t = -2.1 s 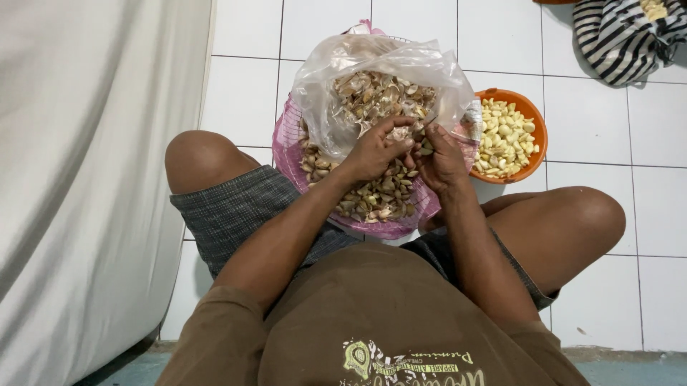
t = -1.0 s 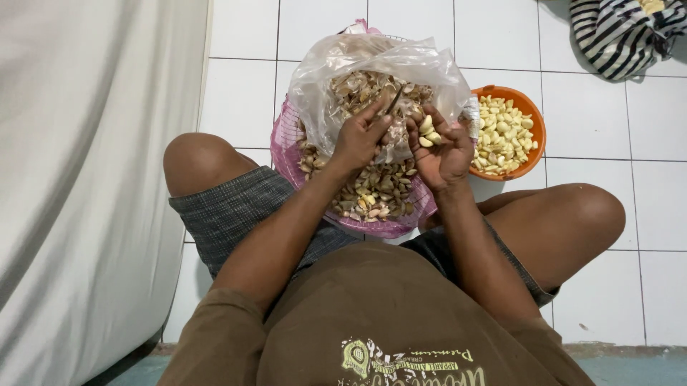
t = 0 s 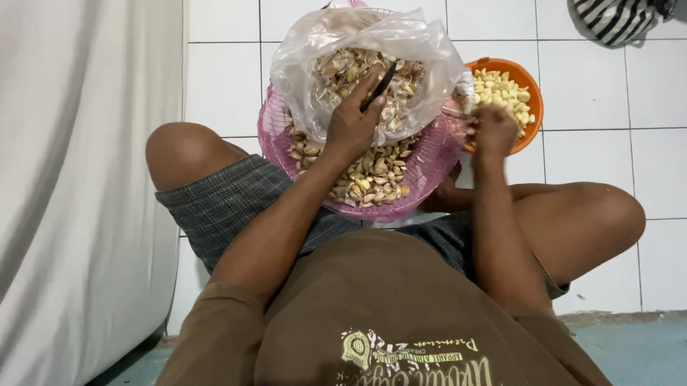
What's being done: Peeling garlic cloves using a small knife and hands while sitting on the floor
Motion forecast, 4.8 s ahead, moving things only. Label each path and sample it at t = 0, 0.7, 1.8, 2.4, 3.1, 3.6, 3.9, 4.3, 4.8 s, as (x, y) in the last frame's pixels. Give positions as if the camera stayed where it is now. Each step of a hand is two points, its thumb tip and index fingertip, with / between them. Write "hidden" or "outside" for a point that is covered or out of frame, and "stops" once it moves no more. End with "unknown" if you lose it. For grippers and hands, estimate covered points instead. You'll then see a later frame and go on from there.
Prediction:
small black knife: (379, 88) (381, 82) (414, 113) (394, 88) (412, 103) (411, 103) (405, 97) (404, 98) (413, 104)
small bunch of garlic cloves: hidden hidden (427, 116) (417, 106) (415, 110) (414, 112) (406, 113) (404, 118) (414, 126)
left hand: (382, 96)/(374, 68) (381, 90)/(376, 63) (404, 128)/(411, 105) (385, 102)/(387, 82) (401, 117)/(408, 97) (397, 119)/(404, 98) (393, 113)/(399, 94) (393, 115)/(397, 95) (402, 119)/(405, 92)
right hand: (486, 111)/(477, 109) (412, 145)/(412, 142) (409, 119)/(422, 99) (418, 113)/(424, 102) (419, 111)/(419, 106) (422, 110)/(414, 107) (414, 119)/(411, 104) (408, 117)/(411, 99) (419, 108)/(415, 105)

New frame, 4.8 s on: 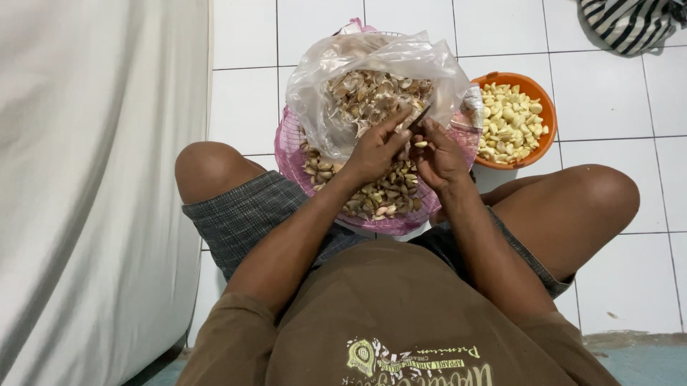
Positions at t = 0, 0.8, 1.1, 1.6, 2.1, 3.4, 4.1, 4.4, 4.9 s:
small black knife: (418, 119) (419, 121) (399, 111) (416, 123) (411, 119) (407, 118) (404, 114) (419, 133) (406, 112)
left hand: (406, 133)/(409, 107) (408, 138)/(411, 120) (390, 123)/(389, 106) (407, 137)/(412, 116) (401, 132)/(408, 118) (401, 126)/(409, 109) (396, 124)/(401, 107) (410, 149)/(415, 126) (398, 123)/(400, 103)

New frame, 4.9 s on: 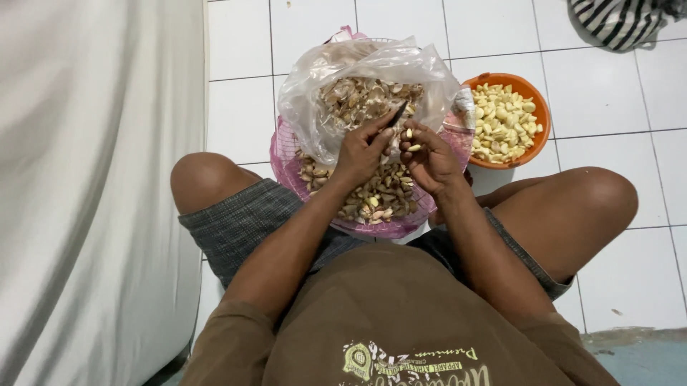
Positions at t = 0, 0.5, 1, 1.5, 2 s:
small black knife: (395, 116) (376, 113) (372, 110) (379, 113) (405, 142)
left hand: (388, 127)/(389, 108) (388, 127)/(378, 107) (380, 128)/(371, 124) (388, 127)/(372, 89) (401, 149)/(405, 121)
right hand: (414, 131)/(408, 126) (507, 88)/(525, 93) (407, 173)/(408, 171) (429, 159)/(427, 148) (418, 132)/(414, 115)

